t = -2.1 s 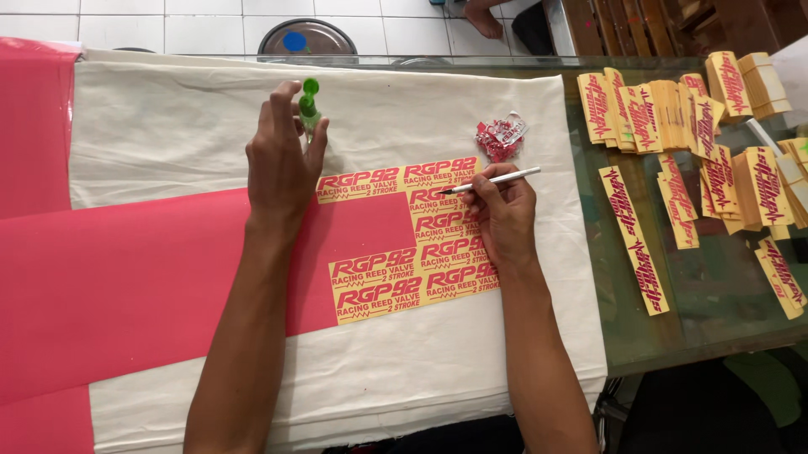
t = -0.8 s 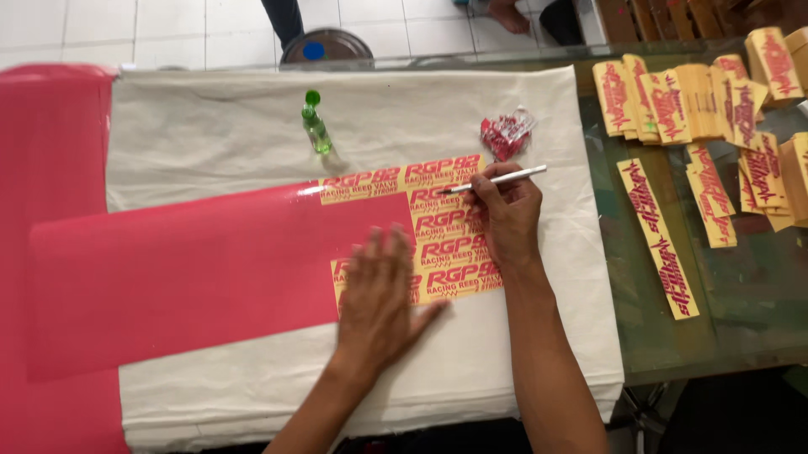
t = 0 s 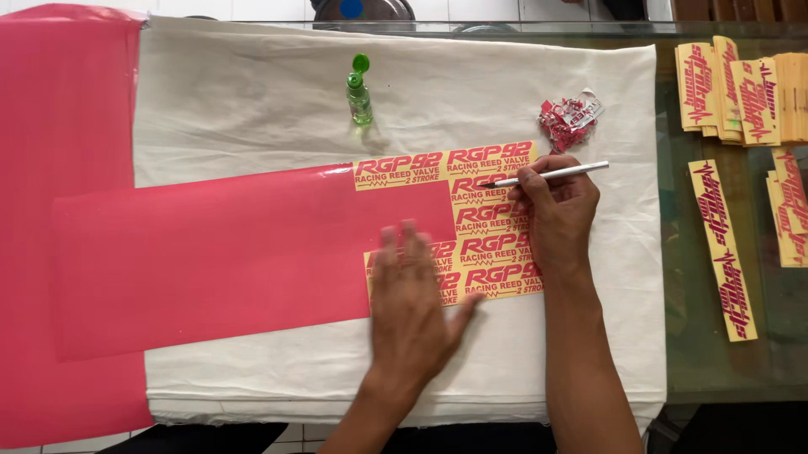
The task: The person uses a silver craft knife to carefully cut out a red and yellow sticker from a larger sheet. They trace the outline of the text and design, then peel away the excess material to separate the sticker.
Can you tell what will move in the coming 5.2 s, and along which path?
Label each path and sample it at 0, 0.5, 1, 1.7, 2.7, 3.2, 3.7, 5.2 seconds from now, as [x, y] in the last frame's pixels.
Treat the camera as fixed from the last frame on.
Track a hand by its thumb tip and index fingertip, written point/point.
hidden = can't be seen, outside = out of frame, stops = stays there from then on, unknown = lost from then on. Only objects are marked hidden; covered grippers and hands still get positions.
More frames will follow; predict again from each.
silver craft knife: [545, 175] [538, 176] [535, 172] [561, 177] [454, 207] stops
left hand: [482, 295]/[422, 235] [493, 290]/[443, 217] [500, 293]/[470, 225] [395, 208]/[401, 201] [388, 231]/[406, 196] stops
right hand: [521, 168]/[531, 171] [510, 167]/[521, 170] [511, 166]/[522, 169] [529, 164]/[546, 166] [428, 212]/[442, 208] stops

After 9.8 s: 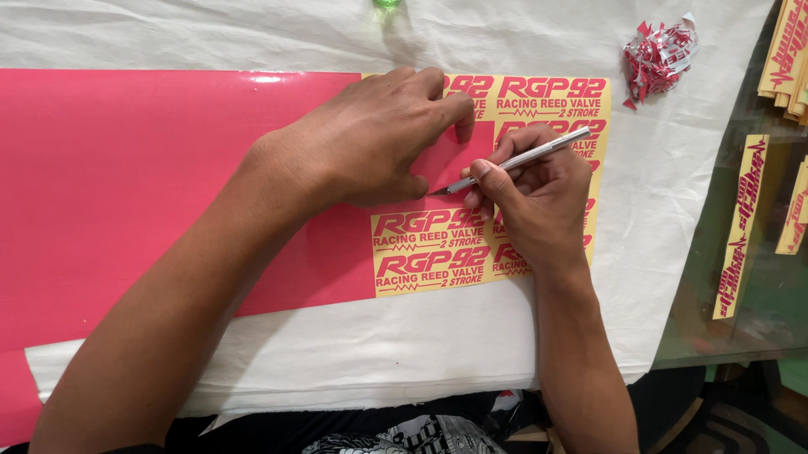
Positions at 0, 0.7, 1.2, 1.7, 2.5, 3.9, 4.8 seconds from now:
left hand: [423, 185]/[451, 138] [421, 184]/[452, 139] [422, 181]/[450, 138] [422, 181]/[450, 139] [425, 180]/[451, 139] [412, 179]/[450, 141] [425, 165]/[442, 139]

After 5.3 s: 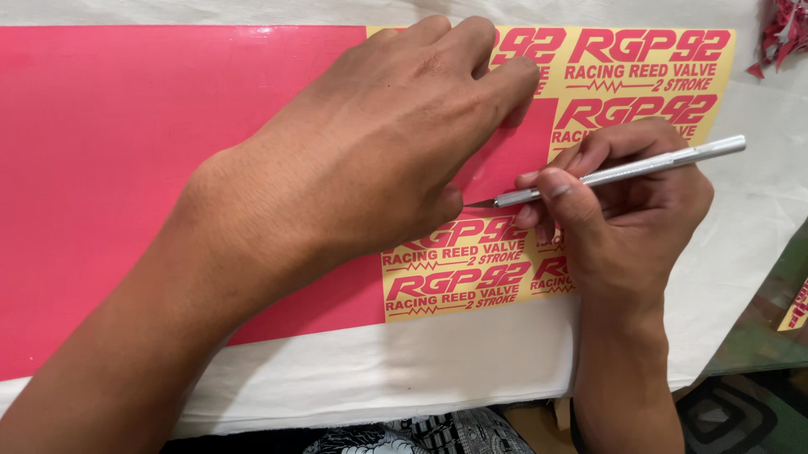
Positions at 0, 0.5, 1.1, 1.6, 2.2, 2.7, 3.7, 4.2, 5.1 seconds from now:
silver craft knife: [606, 175] [598, 179] [615, 191] [620, 219] [608, 213] [596, 207] [589, 202] stops
left hand: [446, 149]/[471, 127] [442, 137]/[469, 130] [433, 139]/[464, 127] [438, 147]/[469, 122] [480, 176]/[479, 123] [455, 139]/[467, 123] [433, 178]/[497, 126] [432, 179]/[496, 127] [440, 189]/[496, 122]
right hand: [543, 162]/[583, 170] [530, 165]/[569, 171] [543, 168]/[592, 184] [555, 185]/[609, 201] [542, 184]/[585, 199] [532, 181]/[579, 191] [528, 181]/[571, 191] stops

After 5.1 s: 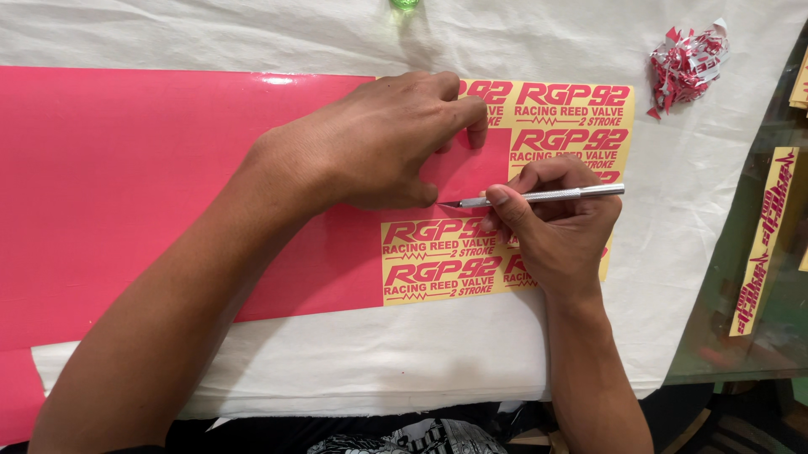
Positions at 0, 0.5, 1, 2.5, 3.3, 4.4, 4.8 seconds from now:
silver craft knife: [534, 197] [535, 198] [533, 198] [468, 289] [459, 287] stops
left hand: [429, 194]/[468, 145] [436, 185]/[466, 146] [438, 186]/[465, 143] [426, 167]/[460, 146] stops
right hand: [489, 183]/[521, 193] [490, 184]/[524, 192] [488, 183]/[518, 193] [446, 251]/[468, 278] [441, 247]/[457, 274] stops

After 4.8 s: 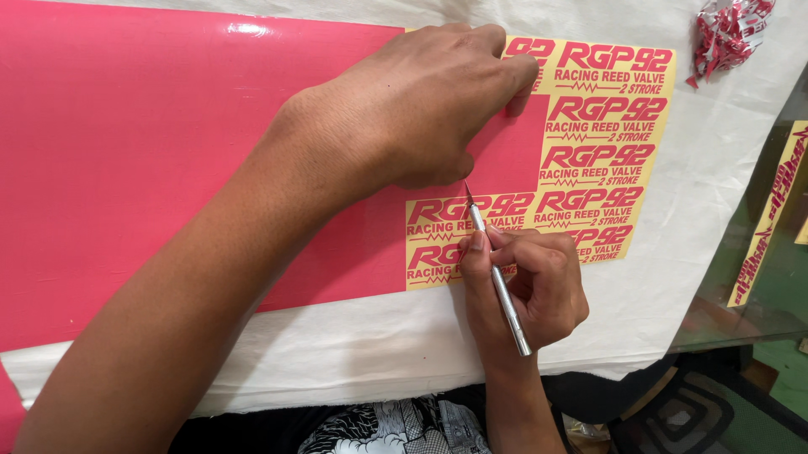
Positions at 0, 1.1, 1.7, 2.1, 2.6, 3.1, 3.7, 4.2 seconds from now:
silver craft knife: [497, 274] [497, 273] [526, 272] [655, 187] [571, 144] stops
left hand: [463, 138]/[500, 116] [457, 136]/[500, 114] [460, 135]/[500, 114] [462, 172]/[461, 147] [458, 227]/[454, 188] [464, 224]/[470, 185] [465, 221]/[472, 183] [470, 220]/[469, 183]
right hand: [480, 228]/[498, 261] [481, 227]/[500, 258] [519, 236]/[540, 260] [625, 200]/[598, 158] [499, 174]/[520, 132] [499, 168]/[528, 130] stops

